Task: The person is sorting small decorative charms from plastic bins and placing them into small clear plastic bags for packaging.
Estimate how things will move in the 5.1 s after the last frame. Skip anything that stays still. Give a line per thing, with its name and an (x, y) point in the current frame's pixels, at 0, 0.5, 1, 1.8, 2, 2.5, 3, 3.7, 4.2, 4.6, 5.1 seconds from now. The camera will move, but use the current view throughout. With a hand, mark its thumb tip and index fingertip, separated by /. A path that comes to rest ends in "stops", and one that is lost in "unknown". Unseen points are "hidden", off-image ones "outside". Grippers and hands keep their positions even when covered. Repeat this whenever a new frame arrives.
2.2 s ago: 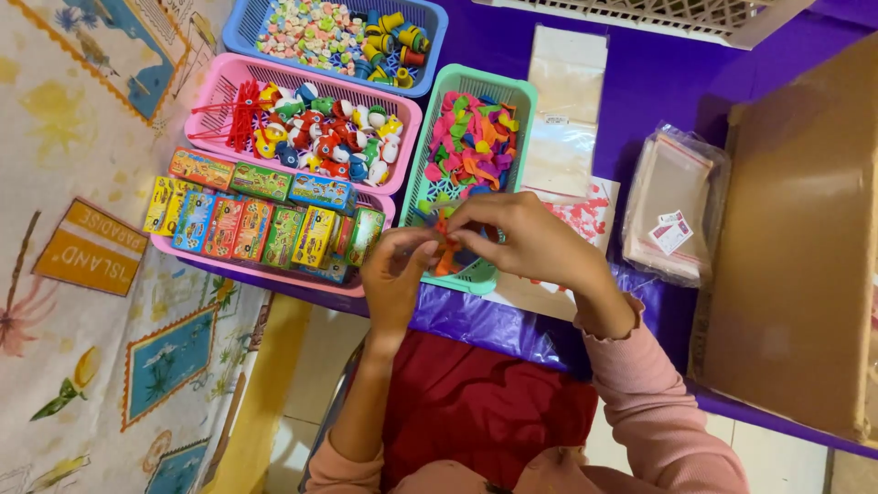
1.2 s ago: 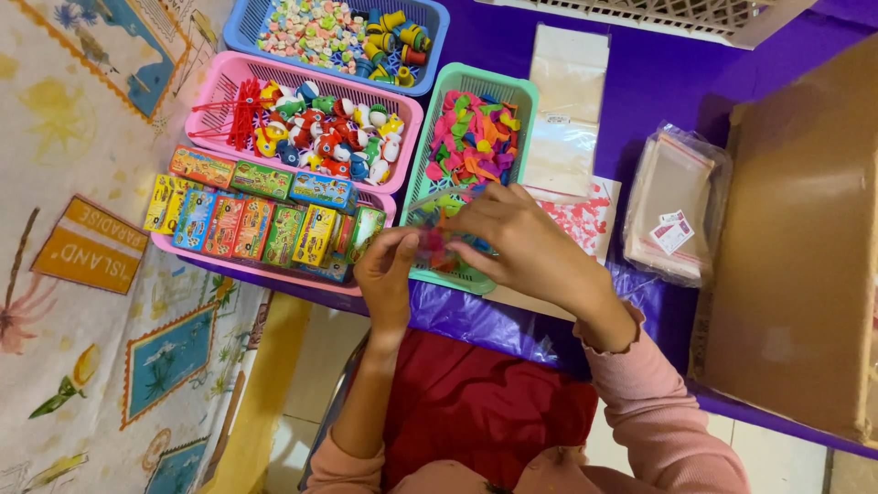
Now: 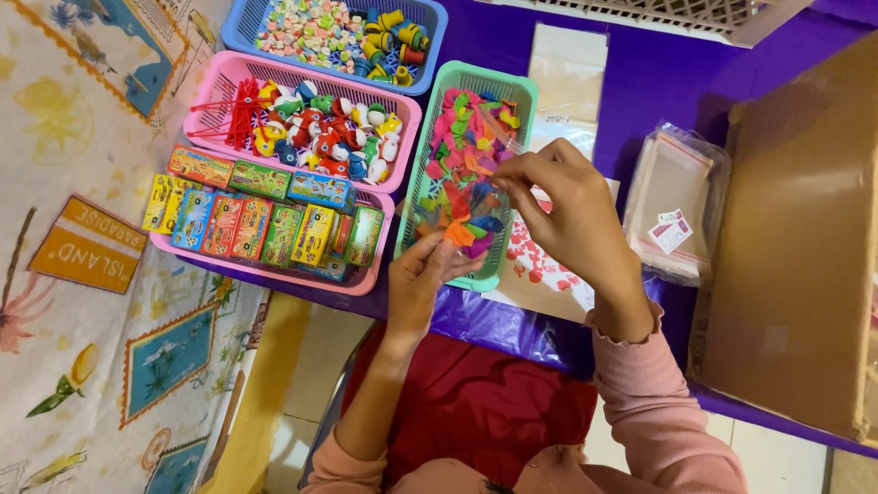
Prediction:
clear plastic bag of small balloons: (469, 192) (467, 190) (442, 179) (427, 174) (424, 174) (428, 176) (433, 179) (473, 196) (467, 203) (459, 223) (432, 183)
small orange-red balloon: (454, 199) (446, 197) (406, 189) (398, 187) (395, 187) (397, 186) (401, 187) (446, 203) (453, 208) hidden hidden
small pink balloon: hidden hidden hidden hidden hidden (483, 139) (502, 130) (519, 146) (475, 203) (448, 235) (406, 220)
left hand: (448, 245)/(457, 231) (443, 241)/(456, 227) (409, 233)/(424, 225) (402, 232)/(417, 220) (399, 232)/(414, 219) (400, 232)/(414, 220) (401, 234)/(417, 221) (437, 241)/(448, 228) (444, 241)/(453, 224) (459, 253)/(457, 224) (429, 245)/(429, 210)
right hand: (504, 180)/(492, 178) (508, 176)/(496, 177) (544, 144)/(534, 148) (458, 178)/(453, 169) (467, 173)/(453, 155) (486, 150)/(481, 129) (497, 137)/(502, 110) (534, 144)/(519, 131) (495, 192)/(466, 189) (483, 231)/(451, 204) (535, 182)/(510, 166)

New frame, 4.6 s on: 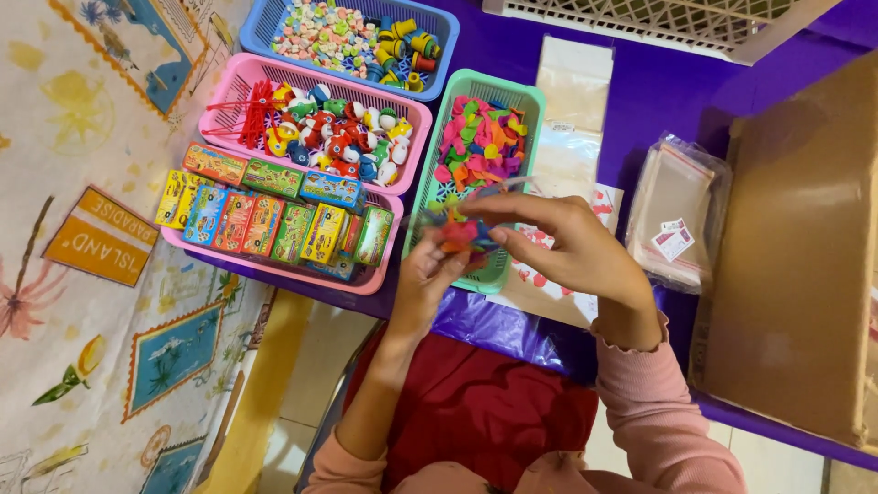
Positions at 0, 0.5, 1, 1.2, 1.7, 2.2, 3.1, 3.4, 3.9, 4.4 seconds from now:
clear plastic bag of small balloons: (469, 224) (442, 185) (434, 188) (438, 187) (449, 188) (432, 187) (433, 186) (447, 186) (473, 204) (471, 216)
small pink balloon: (460, 233) (414, 221) (398, 219) (405, 217) (416, 216) (395, 215) (397, 215) (408, 216) (443, 229) (447, 238)
small blue balloon: hidden hidden hidden hidden hidden hidden hidden (516, 173) (529, 154) (490, 191)
left hand: (467, 255)/(465, 226) (436, 246)/(437, 212) (423, 241)/(420, 213) (430, 243)/(428, 218) (438, 248)/(430, 220) (421, 243)/(412, 215) (423, 244)/(414, 216) (434, 245)/(427, 221) (458, 252)/(454, 228) (466, 255)/(461, 229)
right hand: (495, 231)/(464, 203) (546, 184)/(523, 168) (508, 214)/(494, 210) (489, 212)/(476, 202) (479, 228)/(466, 218) (477, 223)/(465, 207) (470, 222)/(463, 207) (507, 181)/(494, 161) (533, 162)/(523, 138) (497, 193)/(497, 183)

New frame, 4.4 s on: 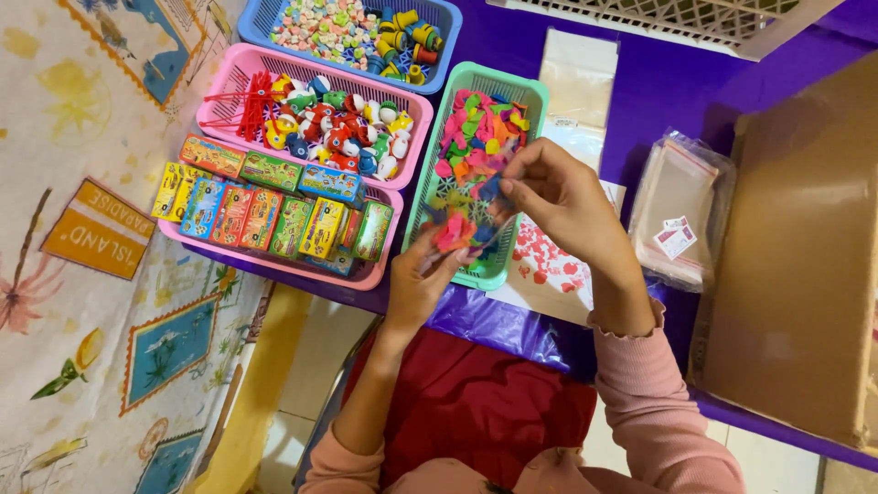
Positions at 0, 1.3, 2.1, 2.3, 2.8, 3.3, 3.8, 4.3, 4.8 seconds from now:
clear plastic bag of small balloons: (475, 211) (477, 225) (471, 232) (471, 235) (469, 245) (469, 238) (472, 234) (476, 227) (483, 225)
small blue balloon: (494, 187) (490, 202) (466, 227) (465, 233) (453, 242) (448, 237) (443, 242) (443, 231) (463, 241)
left hand: (469, 251)/(464, 224) (472, 253)/(472, 220) (475, 258)/(467, 223) (478, 259)/(472, 223) (474, 256)/(466, 216) (470, 251)/(462, 219) (476, 248)/(464, 216) (442, 235)/(455, 219) (460, 236)/(470, 206)
right hand: (501, 189)/(501, 178) (493, 226)/(491, 205) (482, 233)/(475, 222) (478, 241)/(470, 226) (477, 246)/(464, 230) (479, 240)/(467, 233) (476, 250)/(451, 208) (500, 224)/(474, 186) (505, 217)/(482, 193)

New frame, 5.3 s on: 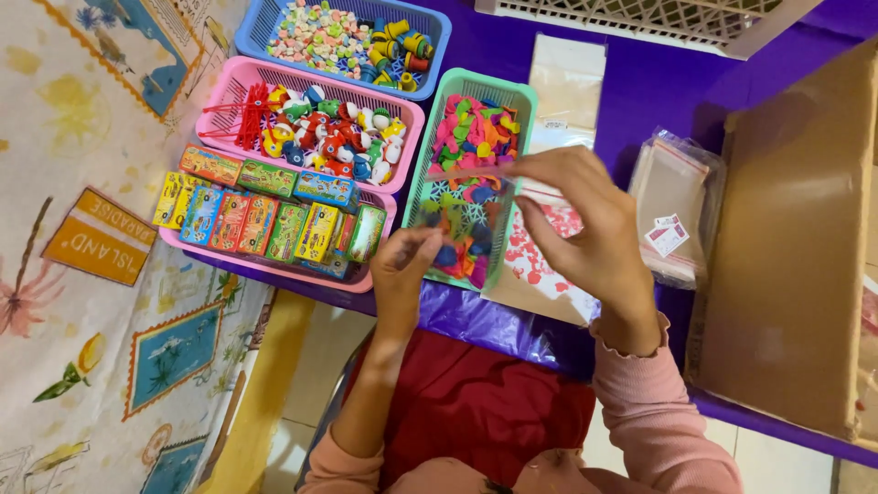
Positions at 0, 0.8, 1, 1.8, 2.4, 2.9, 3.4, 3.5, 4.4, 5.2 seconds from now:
clear plastic bag of small balloons: (464, 226) (480, 252) (472, 261) (465, 268) (463, 270) (459, 267) (446, 260) (444, 256) (446, 260) (478, 267)
thin adhesive backing strip: hidden hidden hidden hidden hidden hidden (475, 212) (475, 212) (534, 209) (620, 247)
left hand: (440, 236)/(443, 232) (454, 234)/(453, 225) (442, 226)/(447, 222) (457, 237)/(456, 227) (455, 246)/(462, 235) (453, 245)/(460, 234) (423, 243)/(432, 230) (415, 243)/(426, 232) (399, 244)/(410, 235) (438, 248)/(447, 239)
right hand: (513, 198)/(502, 167) (509, 236)/(484, 200) (521, 229)/(498, 195) (466, 238)/(454, 229) (469, 243)/(467, 242) (466, 234)/(462, 236) (495, 198)/(488, 196) (499, 195)/(494, 193) (587, 204)/(584, 196) (629, 246)/(630, 243)

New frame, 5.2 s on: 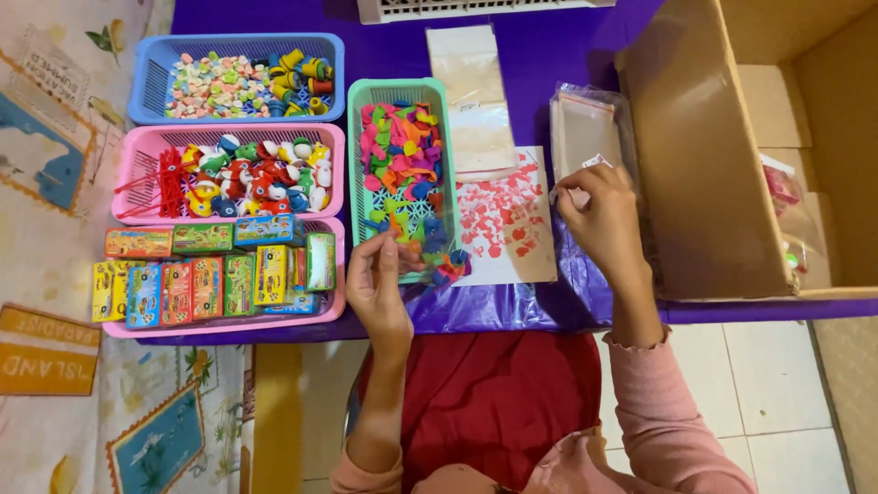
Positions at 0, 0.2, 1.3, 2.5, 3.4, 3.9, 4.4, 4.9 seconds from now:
clear plastic bag of small balloons: (431, 251) (447, 251) (472, 264) (488, 265) (496, 265) (501, 264) stops
left hand: (387, 245)/(393, 235) (399, 243)/(406, 234) (418, 250)/(425, 241) (453, 253)/(446, 250) (455, 230)/(454, 218) (460, 230)/(462, 216) (458, 242)/(464, 231) (456, 254)/(470, 254)
right hand: (561, 190)/(561, 188) (553, 209)/(554, 210) (530, 240)/(511, 211) (517, 223)/(506, 215) (525, 222)/(513, 207) (537, 220)/(528, 206) (540, 235)/(536, 225) (547, 242)/(546, 247)

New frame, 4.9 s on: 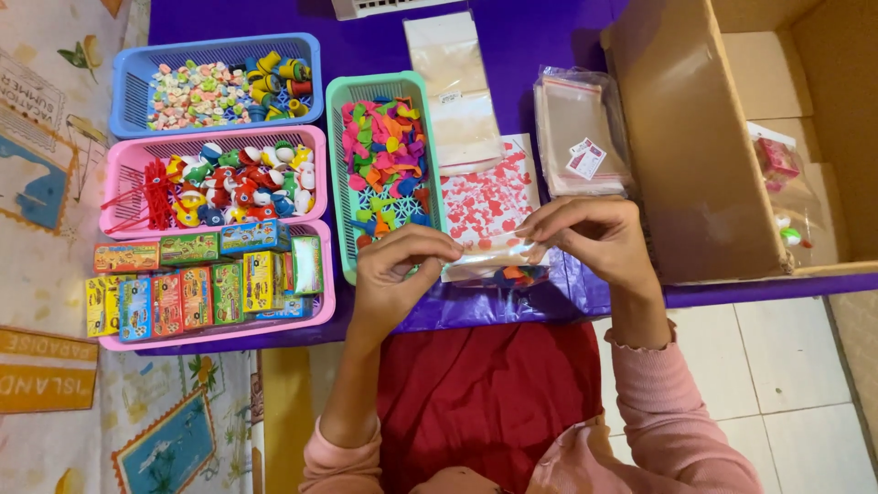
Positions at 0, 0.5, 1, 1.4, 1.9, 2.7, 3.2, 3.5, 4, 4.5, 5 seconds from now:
clear plastic bag of small balloons: (495, 262) (499, 263) (495, 278) (495, 282) (494, 278) (492, 270) (482, 269) (507, 257) outside (844, 158) (844, 158)
left hand: (446, 254)/(458, 254) (443, 255)/(457, 260) (441, 261)/(451, 268) (441, 268)/(447, 276) (436, 266)/(443, 271) (440, 256)/(427, 246) (468, 261)/(457, 229) (472, 248)/(479, 248) (446, 217)/(451, 217) (438, 211)/(444, 212) (348, 234)/(359, 233)
right hand: (537, 236)/(537, 241) (540, 236)/(546, 246) (539, 251)/(550, 260) (537, 260)/(546, 267) (534, 250)/(543, 262) (520, 242)/(537, 226) (501, 244)/(504, 224) (537, 234)/(534, 230) outside (863, 170)/(859, 153) (560, 173)/(546, 160)

